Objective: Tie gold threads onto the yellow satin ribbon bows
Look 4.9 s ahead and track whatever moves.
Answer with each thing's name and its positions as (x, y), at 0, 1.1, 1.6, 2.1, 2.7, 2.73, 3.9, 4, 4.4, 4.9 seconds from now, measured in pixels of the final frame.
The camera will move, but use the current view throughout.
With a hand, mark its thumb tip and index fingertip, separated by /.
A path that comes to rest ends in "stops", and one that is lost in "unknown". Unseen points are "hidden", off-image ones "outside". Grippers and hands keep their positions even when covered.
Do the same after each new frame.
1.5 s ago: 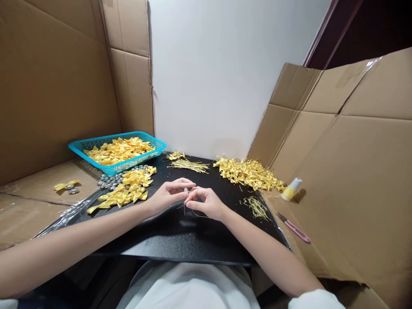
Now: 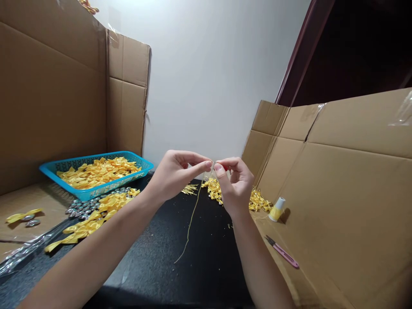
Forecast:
small red threading tool: (220, 165) (218, 166) (217, 167) (217, 166) (214, 168) (214, 168) (211, 171) (210, 171) (208, 174) (208, 176)
left hand: (214, 164)/(213, 168) (214, 164)/(215, 165) (213, 164)/(213, 160) (211, 164)/(211, 149) (210, 163)/(209, 156) (210, 164)/(209, 157) (206, 168)/(207, 163) (205, 170)/(206, 168) (204, 173)/(201, 177) (201, 161)/(199, 162)
right hand: (218, 166)/(217, 168) (214, 168)/(215, 169) (212, 167)/(213, 168) (212, 168)/(213, 166) (211, 169)/(209, 170) (210, 170)/(208, 170) (208, 173)/(206, 172) (206, 174)/(204, 174) stops

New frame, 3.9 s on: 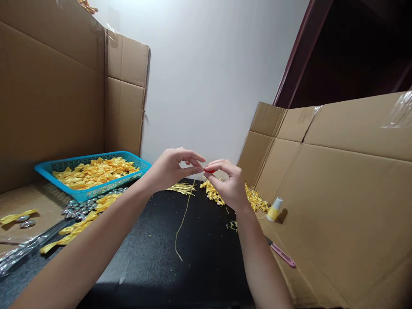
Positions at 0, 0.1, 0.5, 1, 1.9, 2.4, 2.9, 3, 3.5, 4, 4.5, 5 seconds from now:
long gold thread: (185, 214) (184, 213) (188, 214) (194, 213) (193, 212) (197, 215) (197, 215) (198, 214) (197, 212) (195, 213) (195, 215) (199, 216)
small red threading tool: (209, 172) (208, 172) (206, 175) (207, 176) (205, 194) (202, 199) (209, 197) (209, 196) (209, 195) (208, 197) stops
left hand: (205, 169)/(205, 164) (203, 171)/(204, 168) (202, 174)/(199, 177) (199, 161)/(197, 162) (198, 178)/(197, 178) (201, 168)/(200, 165) (189, 207)/(189, 207) (189, 211)/(188, 212) (191, 199)/(187, 199) (197, 195)/(192, 203) (193, 196)/(187, 202) (199, 202)/(194, 209)
right hand: (206, 173)/(204, 173) (205, 175)/(202, 175) (202, 177)/(200, 177) (202, 176)/(201, 177) (201, 197)/(200, 197) (199, 202)/(197, 201) (205, 198)/(203, 198) (206, 197)/(204, 197) (205, 196)/(204, 196) (204, 198)/(203, 198) stops

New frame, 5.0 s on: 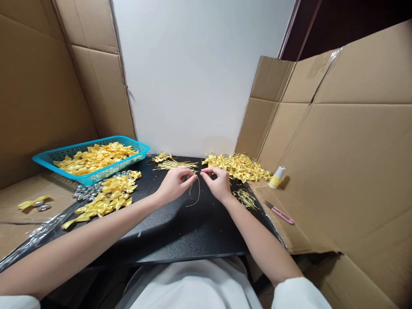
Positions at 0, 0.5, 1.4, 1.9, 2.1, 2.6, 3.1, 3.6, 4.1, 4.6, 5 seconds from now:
long gold thread: (199, 189) (200, 185) (198, 204) (197, 199) (197, 199) (189, 187) (190, 181) (196, 175) (201, 173) (196, 194) (192, 185)
left hand: (197, 176)/(193, 183) (190, 174)/(192, 177) (198, 180)/(197, 181) (195, 178)/(192, 180) (193, 178)/(191, 179) (192, 177)/(189, 180) (191, 176)/(188, 179) (191, 179)/(186, 182) (188, 177)/(184, 180) (191, 180)/(187, 184) (191, 184)/(188, 188)
right hand: (202, 172)/(200, 173) (203, 172)/(201, 173) (199, 175)/(199, 176) (205, 172)/(204, 173) (204, 172)/(205, 173) (207, 171)/(207, 171) (219, 167)/(220, 168) (217, 172)/(215, 174) (231, 168)/(229, 170) (210, 167)/(208, 170) (192, 185)/(194, 179)

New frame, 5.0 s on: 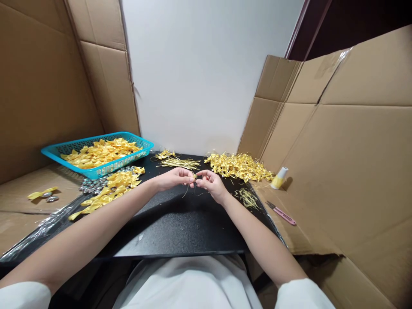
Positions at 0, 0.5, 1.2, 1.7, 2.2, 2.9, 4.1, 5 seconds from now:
long gold thread: (195, 182) (197, 177) (194, 189) (197, 180) (193, 198) (196, 185) (216, 183) (221, 185)
small red threading tool: hidden hidden (204, 183) (213, 181) (209, 179) (208, 184) hidden hidden
left hand: (194, 181)/(192, 185) (193, 180)/(191, 183) (193, 182)/(190, 185) (188, 181)/(183, 184) (192, 182)/(189, 186) (186, 183)/(183, 185) (184, 175)/(182, 176) (224, 168)/(226, 164)
right hand: (195, 182)/(197, 176) (202, 178)/(203, 181) (194, 186)/(193, 179) (210, 183)/(209, 184) (198, 184)/(200, 178) (201, 189)/(205, 188) (234, 160)/(237, 165) (225, 153)/(226, 156)

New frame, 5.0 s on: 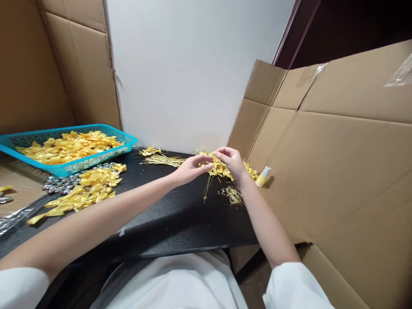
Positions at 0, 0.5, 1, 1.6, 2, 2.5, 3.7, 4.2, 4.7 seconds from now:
long gold thread: (208, 184) (207, 182) (184, 197) (192, 182) (220, 172) (227, 174) (223, 178) hidden hidden
small red threading tool: hidden hidden hidden hidden hidden hidden (253, 186) (261, 200) hidden
left hand: (212, 166)/(214, 163) (215, 166)/(219, 171) (189, 176)/(189, 184) (205, 163)/(207, 168) (235, 151)/(235, 157) (247, 157)/(246, 162) (229, 136)/(233, 142) (209, 120)/(212, 125) unknown
right hand: (213, 152)/(215, 155) (235, 165)/(241, 170) (292, 144)/(289, 155) (243, 164)/(246, 168) (240, 158)/(242, 160) (243, 178)/(243, 179) (241, 186)/(240, 188) (251, 200)/(251, 204) (260, 191)/(258, 194)

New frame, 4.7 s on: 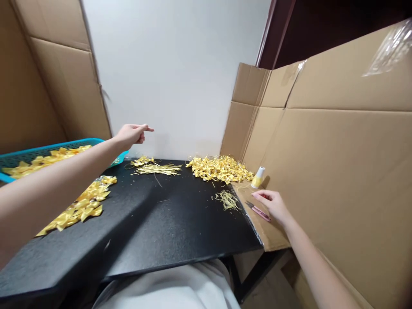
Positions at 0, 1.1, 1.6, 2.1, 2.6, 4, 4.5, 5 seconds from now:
bunch of gold thread scraps: (227, 200) (227, 200) (227, 200) (223, 202) (199, 191) (197, 196) (228, 192) (227, 197)
right hand: (252, 194)/(251, 196) (262, 195)/(259, 195) (267, 200)/(263, 200) (266, 201)/(262, 200) (267, 199)/(263, 196) (242, 177)/(242, 176) (240, 184)/(241, 186) (243, 171)/(243, 174)

